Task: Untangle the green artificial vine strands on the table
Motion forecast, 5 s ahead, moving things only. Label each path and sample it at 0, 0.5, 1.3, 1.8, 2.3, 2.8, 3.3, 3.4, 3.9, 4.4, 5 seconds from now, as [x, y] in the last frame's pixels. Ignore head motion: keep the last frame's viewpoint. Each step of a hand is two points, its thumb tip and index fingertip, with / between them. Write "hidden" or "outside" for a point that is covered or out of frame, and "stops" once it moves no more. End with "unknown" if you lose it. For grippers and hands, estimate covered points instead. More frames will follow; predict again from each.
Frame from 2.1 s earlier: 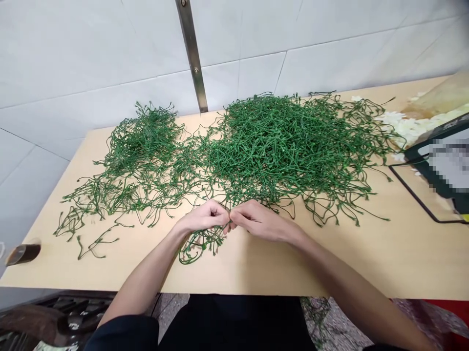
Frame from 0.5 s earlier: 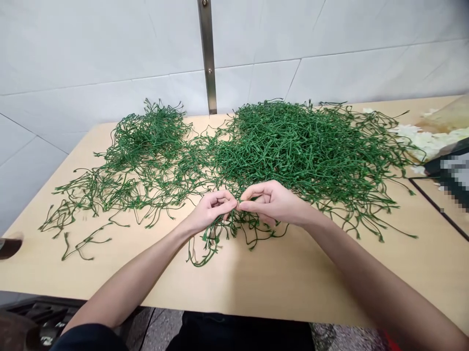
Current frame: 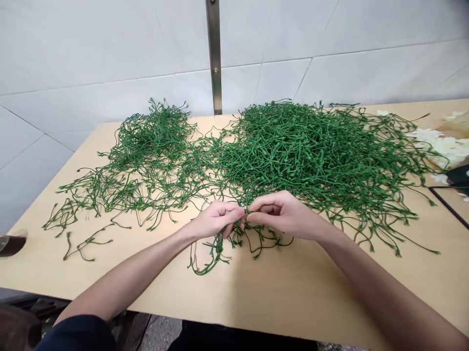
small bunch of green vine strands: [216, 244] [211, 243] [219, 227] [206, 218] [222, 230] [218, 240] [218, 240] [218, 240] [216, 240] [216, 240] [222, 233]
left hand: [248, 211]/[237, 228] [244, 235]/[214, 226] [234, 197]/[234, 203] [213, 177]/[209, 189] [237, 202]/[235, 207] [245, 214]/[235, 218] [248, 217]/[233, 220] [249, 218]/[232, 226] [247, 217]/[233, 227] [247, 215]/[228, 230] [249, 237]/[221, 230]
right hand: [244, 219]/[252, 225] [236, 231]/[271, 218] [243, 202]/[242, 206] [253, 192]/[251, 193] [240, 209]/[238, 208] [236, 215]/[238, 219] [242, 212]/[245, 222] [240, 214]/[245, 225] [238, 215]/[249, 227] [240, 208]/[259, 226] [234, 238]/[268, 229]

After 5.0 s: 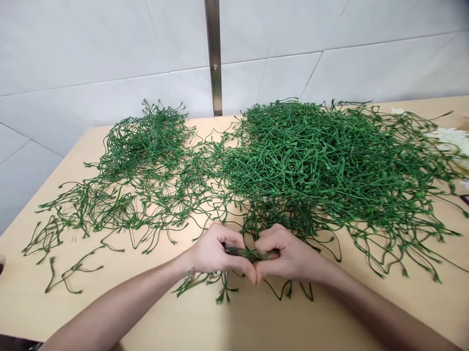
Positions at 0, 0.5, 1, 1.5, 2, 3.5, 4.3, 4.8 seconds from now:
small bunch of green vine strands: [231, 263] [220, 249] [226, 257] [228, 268] [230, 268] [251, 249] [252, 247] [231, 255]
left hand: [266, 274]/[228, 257] [233, 214]/[237, 238] [249, 226]/[243, 249] [263, 282]/[241, 265] [261, 286]/[236, 266] [246, 222]/[240, 231] [242, 224]/[236, 222] [249, 230]/[243, 228]
right hand: [245, 271]/[284, 256] [270, 227]/[247, 212] [248, 238]/[250, 237] [248, 275]/[276, 261] [245, 292]/[287, 263] [258, 235]/[254, 238] [258, 234]/[253, 235] [255, 252]/[255, 234]

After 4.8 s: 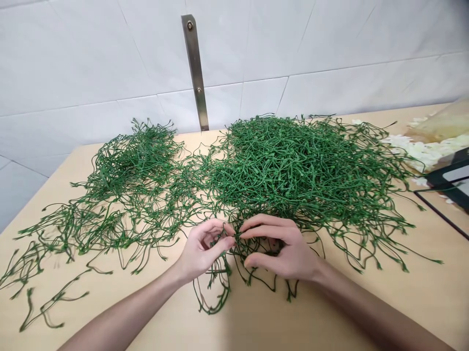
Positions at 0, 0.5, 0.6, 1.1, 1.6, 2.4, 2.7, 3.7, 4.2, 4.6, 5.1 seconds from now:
small bunch of green vine strands: [220, 265] [223, 268] [220, 271] [217, 276] [207, 289] [218, 287] [207, 284] [216, 271] [219, 269] [220, 270] [223, 269]
left hand: [236, 238]/[231, 237] [236, 236]/[232, 234] [238, 238]/[231, 236] [241, 241]/[229, 241] [247, 263]/[233, 277] [251, 314]/[212, 271] [251, 276]/[207, 262] [241, 246]/[236, 240] [241, 247]/[232, 246] [245, 259]/[227, 250] [236, 237]/[227, 238]
right hand: [241, 260]/[240, 242] [252, 229]/[240, 234] [255, 228]/[238, 228] [254, 235]/[236, 232] [245, 259]/[249, 269] [243, 321]/[270, 266] [242, 265]/[288, 255] [249, 229]/[244, 229] [244, 243]/[239, 237] [237, 256]/[238, 247] [246, 241]/[243, 241]

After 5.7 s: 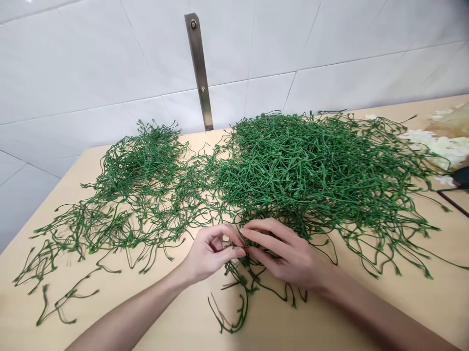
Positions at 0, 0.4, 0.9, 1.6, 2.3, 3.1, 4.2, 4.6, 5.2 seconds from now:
small bunch of green vine strands: [236, 276] [232, 277] [229, 273] [226, 273] [221, 285] [214, 290] [260, 271] [246, 253] [248, 247]
left hand: [247, 252]/[238, 251] [251, 253]/[244, 256] [245, 243]/[241, 236] [248, 247]/[239, 241] [248, 245]/[241, 270] [256, 283]/[222, 272] [239, 238]/[237, 235] [222, 214]/[215, 215] [220, 215]/[228, 227]
right hand: [253, 245]/[240, 235] [252, 244]/[242, 244] [254, 244]/[243, 250] [252, 242]/[250, 250] [252, 244]/[242, 246] [249, 271]/[274, 256] [255, 242]/[250, 242] [261, 239]/[258, 242] [261, 227]/[259, 233]

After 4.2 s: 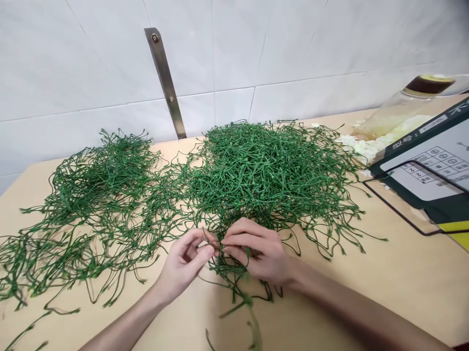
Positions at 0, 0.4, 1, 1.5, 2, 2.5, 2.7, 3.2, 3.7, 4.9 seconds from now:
small bunch of green vine strands: [233, 278] [219, 261] [221, 254] [227, 270] [220, 250] [225, 266] [221, 264] [219, 259] [216, 253] [215, 257]
left hand: [213, 247]/[212, 244] [195, 225]/[190, 226] [192, 226]/[202, 237] [202, 236]/[203, 239] [208, 247]/[205, 241] [216, 258]/[210, 244] [214, 255]/[210, 244] [221, 269]/[206, 254] [211, 268]/[203, 244] [223, 261]/[217, 265]
right hand: [226, 249]/[221, 249] [231, 246]/[230, 248] [231, 233]/[231, 239] [229, 260]/[234, 266] [230, 250]/[230, 251] [220, 261]/[227, 260] [223, 258]/[233, 263] [226, 263]/[235, 259] [224, 252]/[227, 253] [224, 257]/[216, 251]

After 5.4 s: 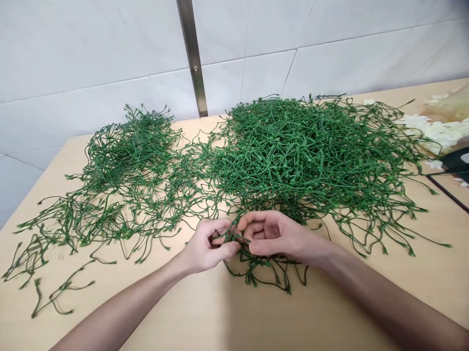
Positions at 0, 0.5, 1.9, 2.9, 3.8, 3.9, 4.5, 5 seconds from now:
small bunch of green vine strands: [232, 237] [230, 248] [237, 257] [238, 270] [220, 223] [219, 221] [227, 233] [230, 233]
left hand: [240, 245]/[220, 246] [240, 246]/[223, 256] [258, 310]/[223, 268] [251, 333]/[213, 267] [218, 219]/[230, 212] [219, 218]/[226, 208] [240, 240]/[224, 224] [238, 229]/[230, 231]
right hand: [249, 251]/[238, 235] [249, 258]/[236, 242] [244, 316]/[247, 277] [249, 344]/[276, 279] [262, 209]/[258, 186] [266, 205]/[261, 194] [244, 236]/[237, 232] [248, 232]/[247, 237]

